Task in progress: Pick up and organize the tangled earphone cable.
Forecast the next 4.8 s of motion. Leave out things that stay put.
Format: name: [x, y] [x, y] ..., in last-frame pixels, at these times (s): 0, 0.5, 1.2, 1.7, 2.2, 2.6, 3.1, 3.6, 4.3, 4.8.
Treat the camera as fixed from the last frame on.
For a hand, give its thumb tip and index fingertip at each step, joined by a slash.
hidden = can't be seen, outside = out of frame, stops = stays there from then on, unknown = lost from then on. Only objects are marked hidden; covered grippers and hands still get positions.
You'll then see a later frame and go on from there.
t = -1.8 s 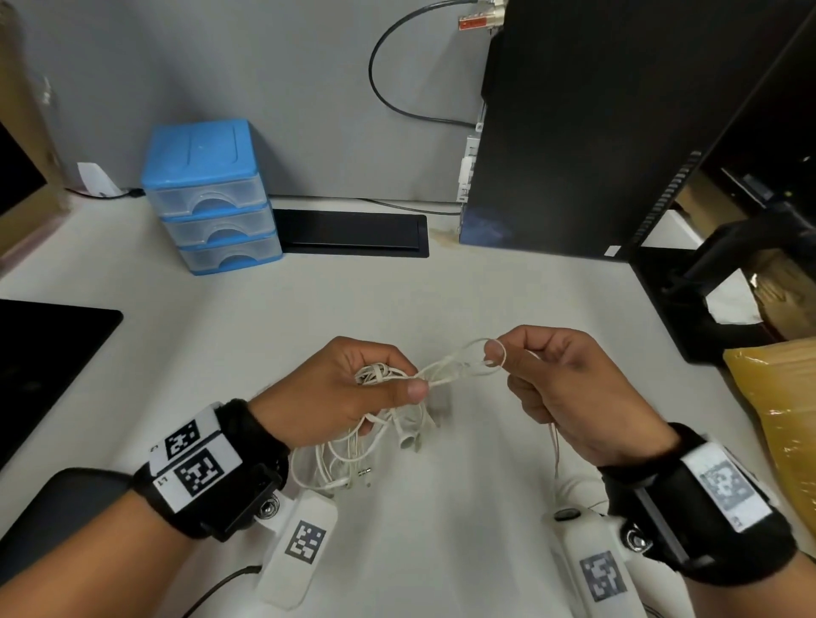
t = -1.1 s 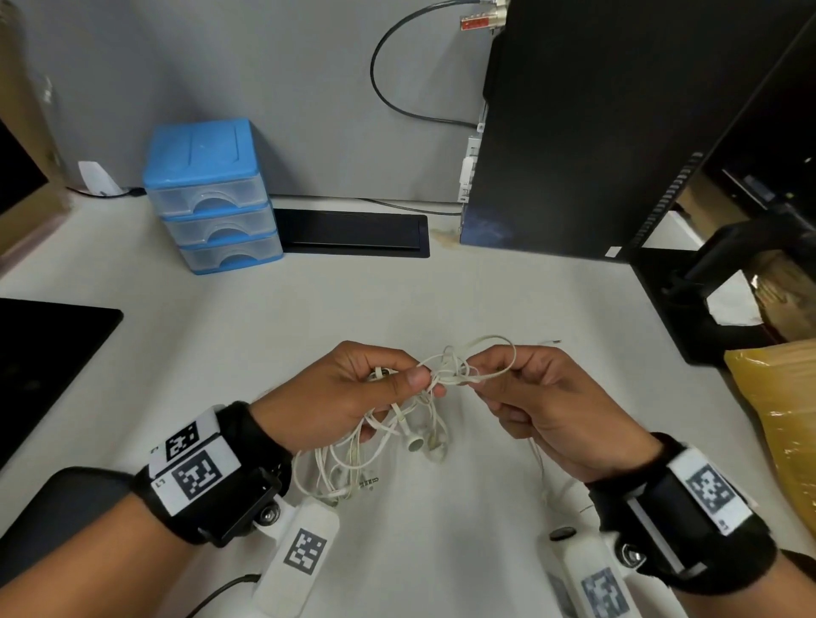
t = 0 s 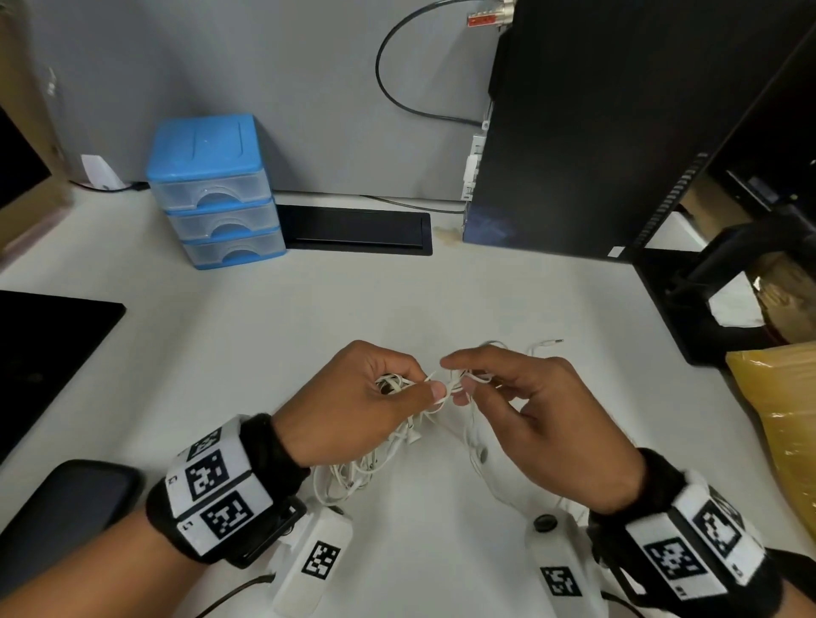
tangled white earphone cable: [395, 414] [394, 409] [397, 411] [381, 410] [377, 407] [353, 379] [352, 374] [375, 382] [397, 407] [399, 409]
left hand: [452, 381]/[447, 402] [436, 371]/[434, 395] [448, 376]/[441, 399] [432, 373]/[418, 402] [426, 372]/[410, 397] [381, 342]/[376, 365] [389, 340]/[394, 342] [410, 342]/[409, 357] [437, 363]/[427, 387] [439, 365]/[435, 386]
right hand: [471, 380]/[440, 365] [479, 363]/[469, 361] [480, 355]/[476, 359] [495, 385]/[492, 367] [576, 288]/[593, 295] [685, 260]/[704, 272] [620, 298]/[606, 304] [476, 380]/[468, 326] [471, 354]/[459, 363] [456, 383]/[447, 380]

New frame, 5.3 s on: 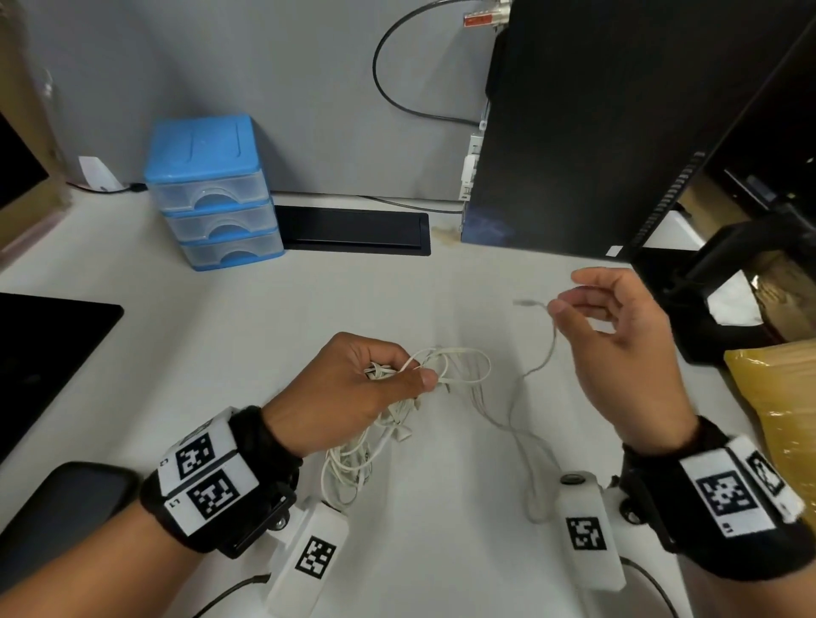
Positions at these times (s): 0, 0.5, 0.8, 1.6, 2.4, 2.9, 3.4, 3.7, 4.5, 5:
tangled white earphone cable: [395, 408] [403, 428] [392, 419] [425, 412] [426, 411] [396, 400] [372, 395] [351, 375] [341, 348] [394, 367]
left hand: [427, 371]/[423, 390] [442, 414]/[446, 411] [423, 386]/[440, 393] [443, 369]/[458, 380] [444, 365]/[455, 390] [411, 352]/[424, 371] [383, 348]/[394, 364] [362, 326]/[369, 343] [343, 292]/[356, 303] [396, 315]/[416, 322]
right hand: [557, 302]/[568, 283] [464, 379]/[446, 376] [468, 379]/[450, 383] [455, 362]/[464, 372] [452, 376]/[451, 380] [476, 364]/[517, 370] [715, 222]/[705, 261] [763, 217]/[727, 265] [609, 346]/[621, 301] [448, 368]/[441, 365]

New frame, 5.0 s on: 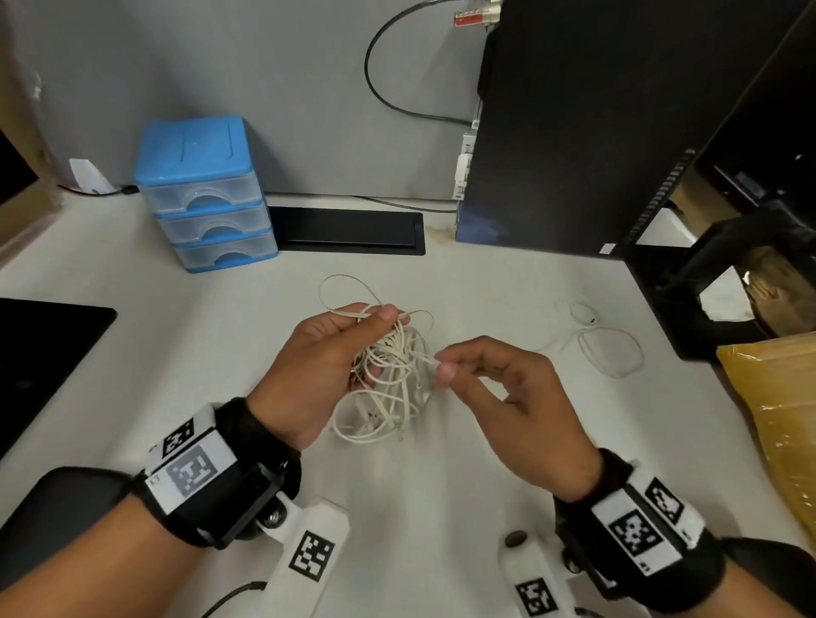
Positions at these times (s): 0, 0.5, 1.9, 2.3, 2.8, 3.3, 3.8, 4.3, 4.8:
tangled white earphone cable: [389, 367] [422, 382] [419, 380] [423, 384] [425, 389] [426, 393] [439, 397] [442, 411] [439, 408]
left hand: [390, 315]/[411, 322] [420, 365]/[439, 324] [439, 393]/[445, 316] [398, 364]/[419, 327] [410, 363]/[430, 335] [429, 376]/[437, 336] [445, 401]/[437, 367] [441, 430]/[465, 390] [434, 436]/[467, 378]
right hand: [442, 367]/[436, 364] [451, 367]/[447, 381] [442, 378]/[434, 382] [450, 369]/[439, 374] [450, 376]/[441, 373] [447, 381]/[437, 379] [452, 395]/[442, 389] [452, 406]/[441, 402] [454, 391]/[435, 398]

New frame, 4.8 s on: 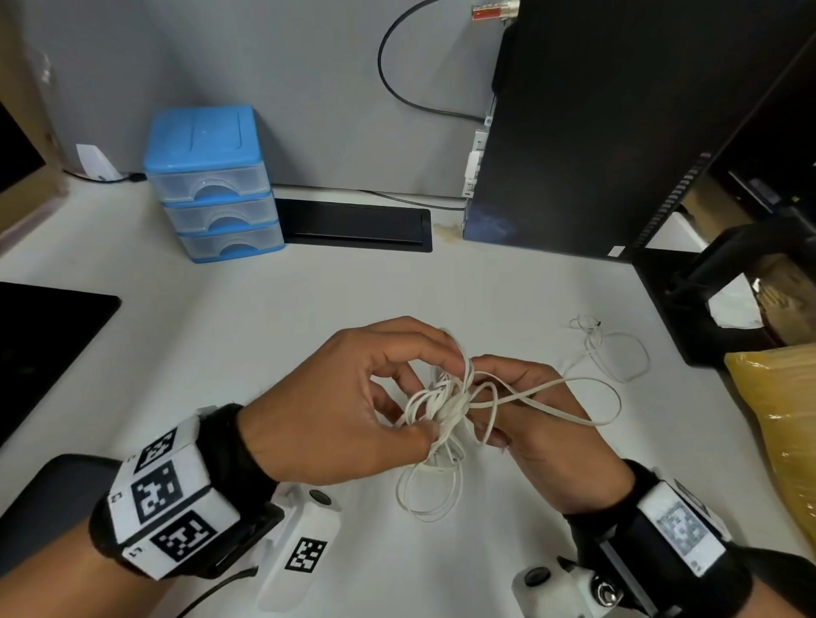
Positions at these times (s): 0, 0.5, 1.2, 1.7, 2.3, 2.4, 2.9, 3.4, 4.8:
tangled white earphone cable: [446, 408] [435, 403] [416, 384] [424, 382] [416, 390] [413, 390] [392, 393] [388, 386] [420, 388]
left hand: [442, 436]/[477, 378] [424, 408]/[471, 361] [407, 366]/[429, 343] [451, 407]/[451, 361] [419, 357]/[419, 348] [413, 352]/[399, 346] [386, 343]/[381, 349] [387, 335]/[380, 340] [424, 383]/[419, 382]
right hand: [462, 391]/[442, 397] [458, 387]/[456, 374] [430, 410]/[433, 428] [438, 398]/[439, 389] [475, 368]/[474, 368] [471, 371]/[473, 372] [443, 387]/[439, 394] [442, 393]/[456, 411] [495, 327]/[503, 336]

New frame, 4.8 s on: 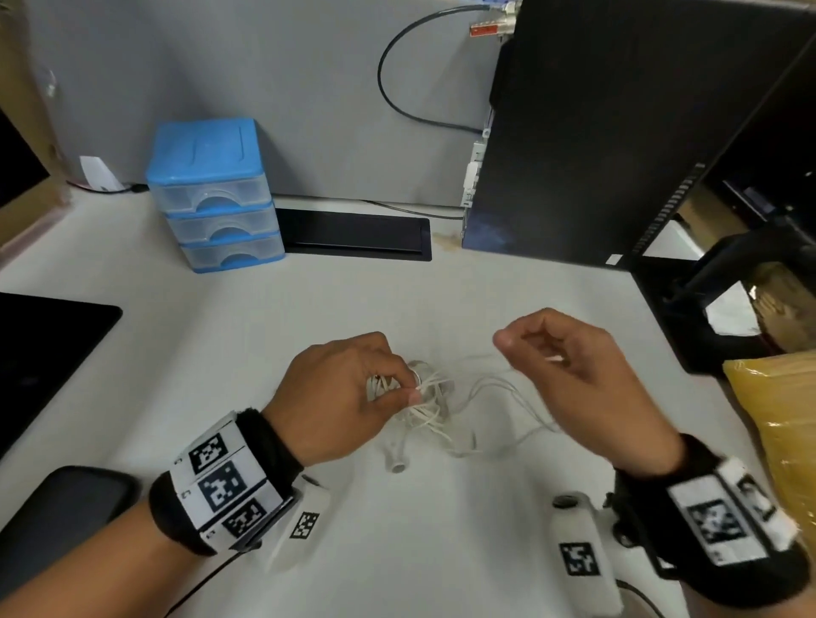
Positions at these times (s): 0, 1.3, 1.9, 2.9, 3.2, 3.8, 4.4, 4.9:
tangled white earphone cable: [421, 398] [425, 401] [386, 376] [363, 331] [400, 350] [398, 360] [363, 333] [371, 320]
left hand: [424, 393]/[419, 391] [422, 381]/[428, 388] [387, 348]/[384, 353] [369, 289]/[382, 274] [401, 304]/[421, 286] [414, 345]/[414, 335] [366, 273]/[370, 296] [354, 243]/[355, 265]
right hand: [495, 338]/[502, 346] [446, 385]/[434, 360] [710, 232]/[678, 257] [475, 394]/[491, 396] [423, 387]/[418, 383] [464, 358]/[442, 378] [437, 408]/[440, 359] [379, 444]/[385, 432]

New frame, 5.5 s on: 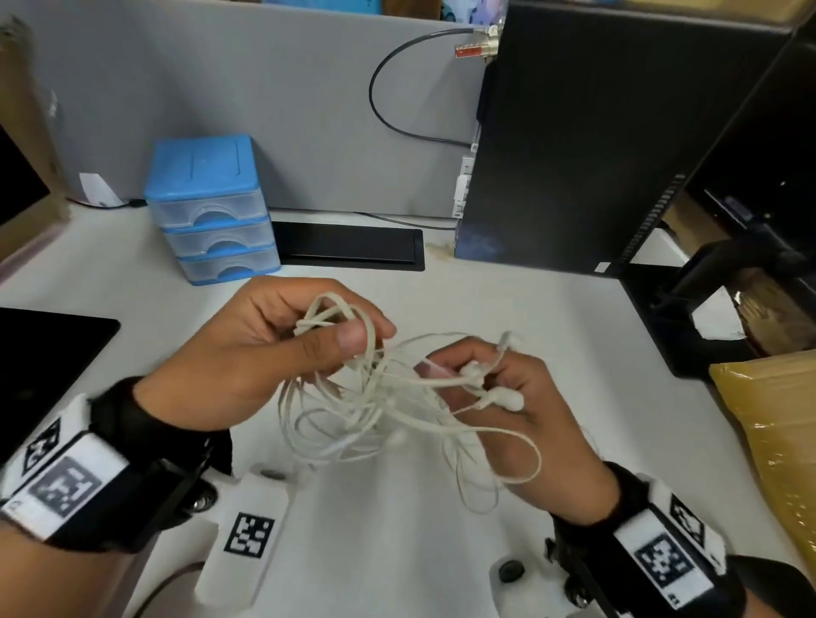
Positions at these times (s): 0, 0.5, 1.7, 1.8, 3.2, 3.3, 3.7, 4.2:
tangled white earphone cable: [370, 389] [404, 406] [384, 395] [382, 395] [376, 409] [374, 409] [359, 359] [350, 455]
left hand: [366, 335]/[387, 332] [415, 415]/[424, 393] [402, 386]/[427, 338] [400, 382]/[418, 340] [378, 383]/[396, 375] [375, 382]/[391, 373] [362, 338]/[368, 333] [367, 427]/[362, 447]
right hand: [444, 394]/[424, 383] [496, 332]/[466, 350] [451, 372]/[444, 379] [452, 367]/[443, 382] [445, 383]/[410, 399] [436, 405]/[417, 419] [430, 406]/[417, 433] [458, 363]/[426, 364]

